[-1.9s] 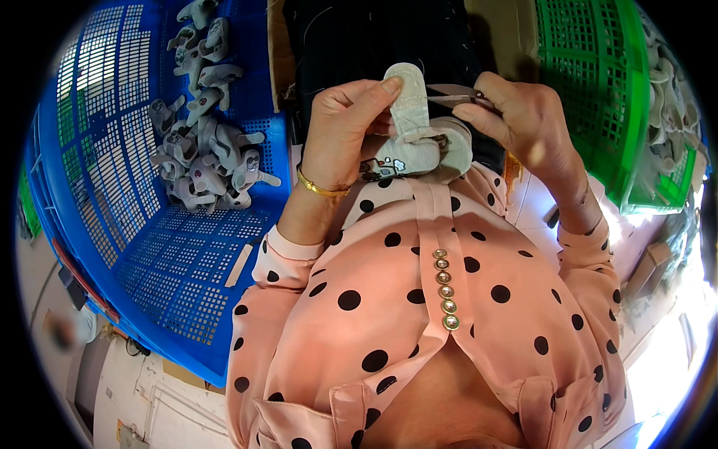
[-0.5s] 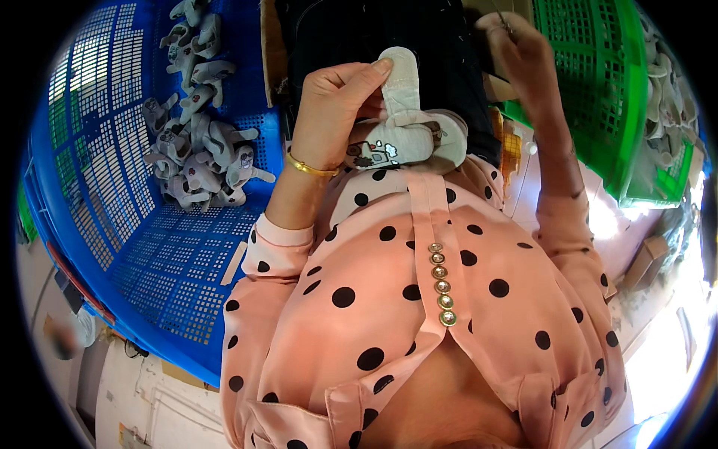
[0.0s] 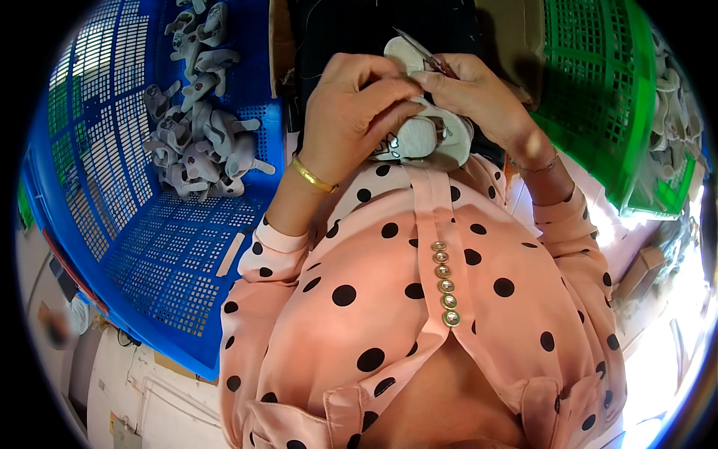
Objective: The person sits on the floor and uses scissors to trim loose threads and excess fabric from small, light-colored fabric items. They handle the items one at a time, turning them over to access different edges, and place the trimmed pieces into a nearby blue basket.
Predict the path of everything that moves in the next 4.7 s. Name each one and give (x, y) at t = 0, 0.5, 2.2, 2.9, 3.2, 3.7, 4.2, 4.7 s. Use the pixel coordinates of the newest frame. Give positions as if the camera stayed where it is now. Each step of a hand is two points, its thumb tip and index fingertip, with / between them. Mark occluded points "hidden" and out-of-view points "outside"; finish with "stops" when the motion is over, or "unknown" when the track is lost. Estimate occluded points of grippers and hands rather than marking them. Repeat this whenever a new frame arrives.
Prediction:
red-handled thread snips: (430, 58) (445, 49) (451, 69) (440, 70) (445, 66) (445, 90) (519, 25) (492, 96)
light grey baby shoe upper with tractor print: (426, 126) (424, 122) (420, 127) (425, 127) (415, 128) (415, 137) (413, 136) (421, 110)
left hand: (405, 104)/(407, 87) (398, 110)/(391, 92) (395, 113)/(396, 105) (405, 115)/(382, 86) (402, 100)/(402, 112) (416, 104)/(408, 105) (409, 103)/(408, 97) (384, 67)/(385, 72)
right hand: (416, 78)/(418, 91) (431, 67)/(444, 88) (434, 91)/(452, 80) (419, 89)/(418, 96) (423, 86)/(435, 101) (425, 98)/(429, 102) (486, 24)/(482, 22) (474, 107)/(485, 77)

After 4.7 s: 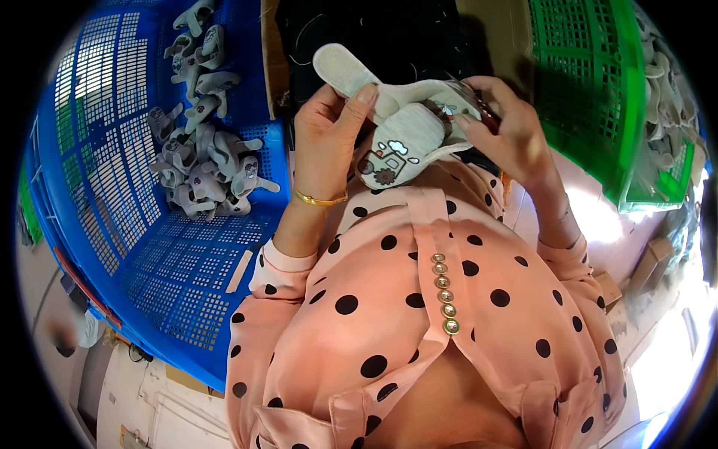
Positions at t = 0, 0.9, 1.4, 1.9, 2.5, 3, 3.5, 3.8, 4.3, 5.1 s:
red-handled thread snips: (479, 106) (465, 97) (467, 99) (461, 90) (453, 140) (472, 125) (451, 148) (447, 149) (446, 148) (457, 149)
light grey baby shoe upper with tractor print: (409, 126) (416, 133) (409, 130) (412, 124) (409, 165) (413, 161) (415, 172) stops
left hand: (369, 87)/(372, 92) (408, 143)/(430, 110) (367, 66)/(367, 59) (404, 146)/(404, 133) (397, 155)/(410, 142) (399, 154)/(410, 146) (402, 158)/(413, 142) (403, 163)/(410, 143) (402, 166)/(409, 144) (402, 156)/(410, 137)
right hand: (461, 118)/(471, 87) (457, 115)/(464, 94) (452, 115)/(462, 94) (443, 105)/(460, 81) (451, 154)/(477, 135) (451, 151)/(477, 138) (451, 168)/(477, 153) (445, 166)/(470, 151) (437, 166)/(471, 152) (448, 166)/(479, 150)

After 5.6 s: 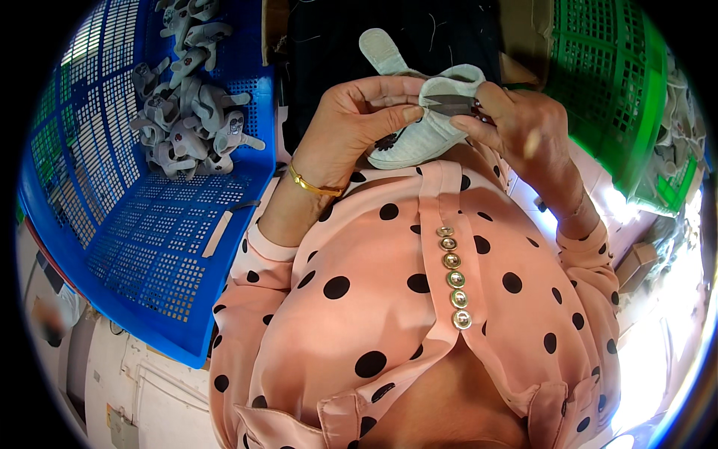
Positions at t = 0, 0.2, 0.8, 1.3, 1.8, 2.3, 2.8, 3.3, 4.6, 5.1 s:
red-handled thread snips: (462, 107) (462, 108) (471, 92) (475, 94) (524, 85) (501, 41) (445, 69) (442, 77) (410, 85) (411, 50)
light grey baby shoe upper with tractor print: (429, 126) (428, 125) (441, 113) (416, 110) (434, 27) (448, 42) (413, 117) (392, 137) (388, 136) (390, 131)
left hand: (415, 109)/(425, 88) (419, 114)/(426, 86) (431, 121)/(429, 88) (322, 51)/(304, 48) (444, 82)/(443, 77) (434, 27)/outside (397, 70)/(401, 66) (356, 100)/(367, 93) (348, 101)/(360, 95) (351, 102)/(363, 94)
right hand: (455, 122)/(491, 113) (459, 124)/(491, 114) (462, 109)/(474, 96) (457, 107)/(473, 103) (472, 90)/(503, 62) (486, 54)/(484, 35) (422, 82)/(432, 74) (414, 104)/(440, 75) (403, 99)/(444, 89) (399, 82)/(417, 68)

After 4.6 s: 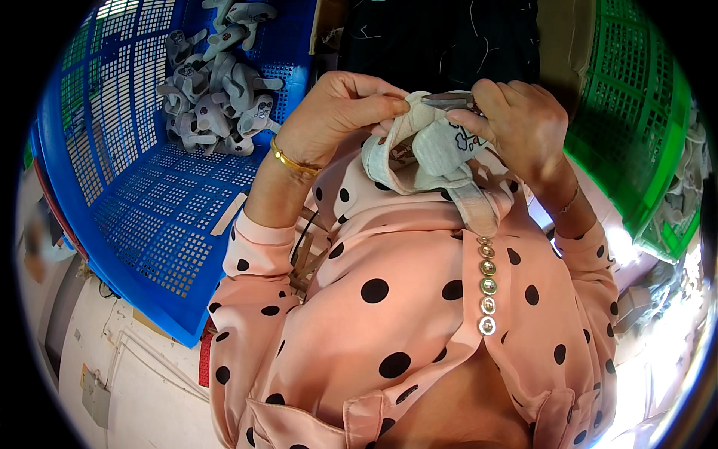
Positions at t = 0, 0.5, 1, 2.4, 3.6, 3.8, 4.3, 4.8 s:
red-handled thread snips: (460, 102) (467, 69) (486, 83) (469, 108) (527, 91) (530, 116) (533, 69) (525, 68)
light grey baby shoe upper with tractor print: (432, 146) (433, 142) (435, 140) (428, 148) (466, 69) (473, 95) (492, 117) (478, 116)
left hand: (401, 106)/(411, 102) (402, 107)/(413, 101) (402, 105)/(413, 98) (402, 102)/(410, 107) (470, 137)/(472, 70) (475, 151)/(470, 116) (490, 110)/(500, 99) (487, 79)/(484, 74)
right hand: (450, 114)/(491, 111) (452, 97)/(469, 87) (458, 81)/(467, 70) (451, 125)/(487, 115) (498, 98)/(498, 96) (499, 125)/(500, 116) (531, 87)/(532, 77) (522, 79)/(529, 79)

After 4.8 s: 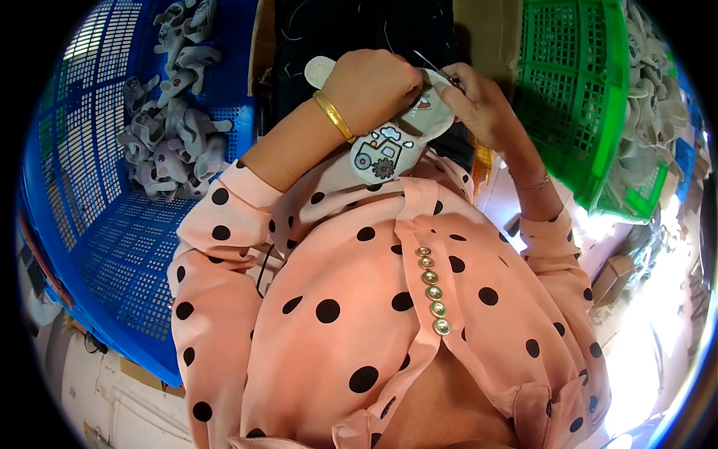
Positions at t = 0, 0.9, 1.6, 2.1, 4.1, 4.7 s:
red-handled thread snips: (442, 74) hidden (442, 78) (469, 88) (502, 104) (450, 126)
light grey baby shoe upper with tractor print: (404, 129) (409, 130) (413, 129) (412, 120) (413, 101) (417, 112)
left hand: (408, 92)/(406, 88) (408, 93)/(415, 85) (414, 91)/(418, 85) (407, 84)/(404, 80) (406, 154)/(423, 132) (417, 160)/(427, 146)
right hand: (440, 85)/(449, 84) (485, 95)/(470, 71) (485, 99)/(481, 90) (453, 109)/(480, 103) (508, 78)/(514, 78) (450, 139)/(477, 134)

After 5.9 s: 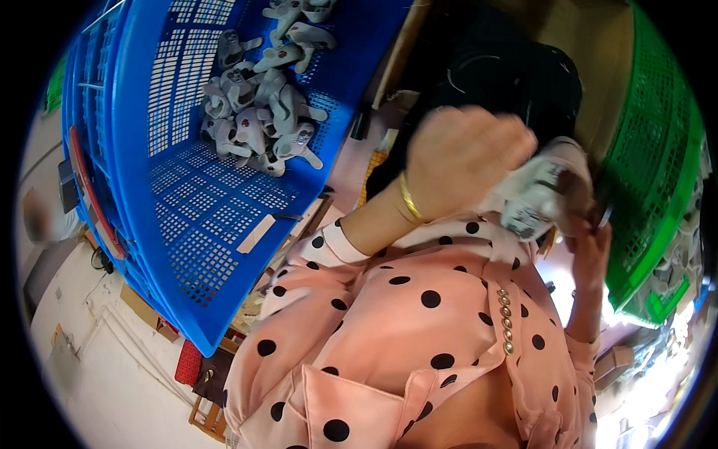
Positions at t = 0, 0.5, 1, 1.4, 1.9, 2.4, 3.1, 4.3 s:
red-handled thread snips: (602, 217) hidden hidden hidden (573, 207) (567, 206) (551, 195) (567, 177)
light grey baby shoe upper with strap: (289, 108) (293, 105) (363, 89) (424, 102) (539, 220) (540, 208) stops
left hand: (496, 151)/(509, 134) (308, 116)/(285, 123) (353, 110)/(360, 105) (403, 161)/(388, 78) (492, 238)/(514, 215) (521, 273)/(530, 254) (541, 166)/(531, 160) (521, 221)/(546, 172)

